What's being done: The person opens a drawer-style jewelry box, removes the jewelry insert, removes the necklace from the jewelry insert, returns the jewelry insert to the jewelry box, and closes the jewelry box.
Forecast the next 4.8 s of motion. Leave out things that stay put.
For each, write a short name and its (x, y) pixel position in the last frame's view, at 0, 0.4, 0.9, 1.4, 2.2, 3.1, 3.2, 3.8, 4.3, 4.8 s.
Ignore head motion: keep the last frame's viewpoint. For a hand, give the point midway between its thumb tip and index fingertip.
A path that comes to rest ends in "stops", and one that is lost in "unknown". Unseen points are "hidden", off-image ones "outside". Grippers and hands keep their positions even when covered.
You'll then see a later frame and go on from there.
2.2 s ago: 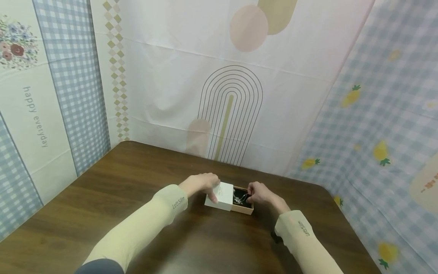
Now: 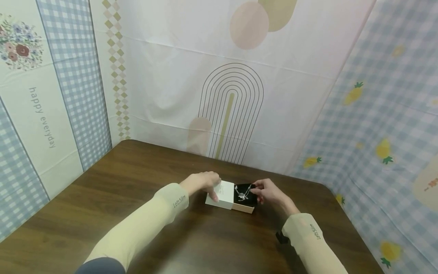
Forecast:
black jewelry insert: (245, 195) (246, 195) (249, 193) (252, 191) (255, 190) (259, 190) (259, 190) (263, 190) (265, 191) (267, 191)
silver necklace: (242, 195) (244, 195) (247, 193) (249, 191) (253, 190) (257, 190) (257, 190) (261, 190) (263, 191) (266, 191)
right hand: (252, 188) (254, 188) (257, 187) (260, 186) (263, 185) (268, 184) (268, 184) (271, 185) (273, 185) (275, 185)

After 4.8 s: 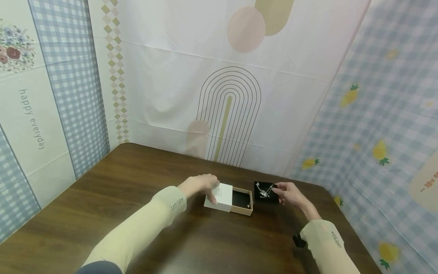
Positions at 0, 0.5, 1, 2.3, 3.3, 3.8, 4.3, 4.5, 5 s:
black jewelry insert: (266, 193) (267, 192) (268, 191) (269, 189) (273, 190) (275, 191) (274, 190) (275, 191) (277, 194)
silver necklace: (264, 193) (266, 192) (267, 191) (267, 188) (271, 189) (272, 190) (272, 190) (272, 190) (269, 183)
left hand: (216, 197) (218, 197) (223, 189) (256, 186) (264, 188) (266, 190) stops
right hand: (274, 187) (275, 187) (276, 186) (277, 183) (280, 184) (284, 181) (280, 181) (274, 182) (271, 186)

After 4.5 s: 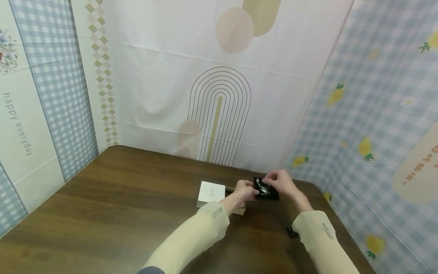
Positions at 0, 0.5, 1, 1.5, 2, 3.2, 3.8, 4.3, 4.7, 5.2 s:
black jewelry insert: (266, 189) (268, 192) (268, 191) (268, 191) (269, 192) (270, 193) (271, 194) stops
silver necklace: (264, 188) (261, 182) (266, 190) (267, 189) (267, 186) (275, 181) (275, 182) (277, 180) (279, 179) (281, 178)
left hand: (258, 188) (260, 188) (260, 189) (260, 190) (260, 191) (262, 193) (263, 194) stops
right hand: (265, 181) (262, 184) (263, 183) (267, 178) (271, 173) (282, 163) (284, 160) (288, 156) (292, 153) (294, 151)

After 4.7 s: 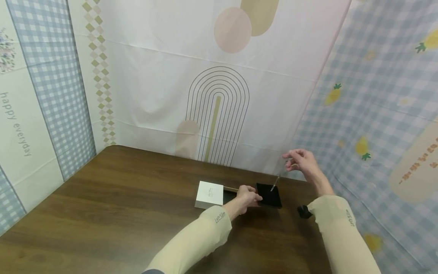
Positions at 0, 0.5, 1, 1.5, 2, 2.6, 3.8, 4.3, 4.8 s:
silver necklace: (277, 179) (279, 178) (281, 177) (282, 176) (283, 176) (288, 175) (298, 177) (297, 185) (294, 190)
right hand: (289, 153) (292, 151) (295, 151) (297, 149) (300, 147) (304, 146) (308, 156) (307, 165) (304, 171)

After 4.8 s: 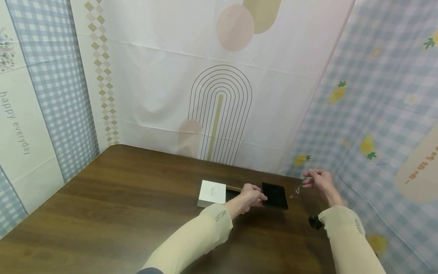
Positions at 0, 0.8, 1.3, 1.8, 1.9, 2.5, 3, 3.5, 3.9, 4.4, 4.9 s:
silver necklace: (298, 190) (294, 197) (295, 198) (294, 199) (294, 199) (294, 198) (294, 199) hidden hidden hidden hidden
left hand: (266, 195) (266, 194) (265, 194) (266, 195) (266, 195) (265, 195) (265, 193) (264, 189) (265, 188) (264, 184) (249, 181)
right hand: (308, 171) (304, 179) (302, 184) (302, 189) (302, 190) (301, 196) (302, 185) (286, 181) (283, 186) (285, 189) (289, 190)

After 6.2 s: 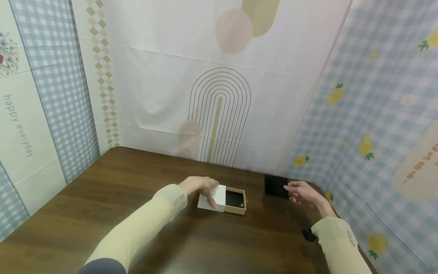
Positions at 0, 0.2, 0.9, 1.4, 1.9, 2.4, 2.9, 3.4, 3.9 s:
black jewelry insert: (276, 186) (274, 186) (266, 188) (263, 189) (259, 190) (255, 192) (253, 195) stops
right hand: (289, 189) (286, 189) (277, 192) (274, 193) (269, 193) (266, 194) stops

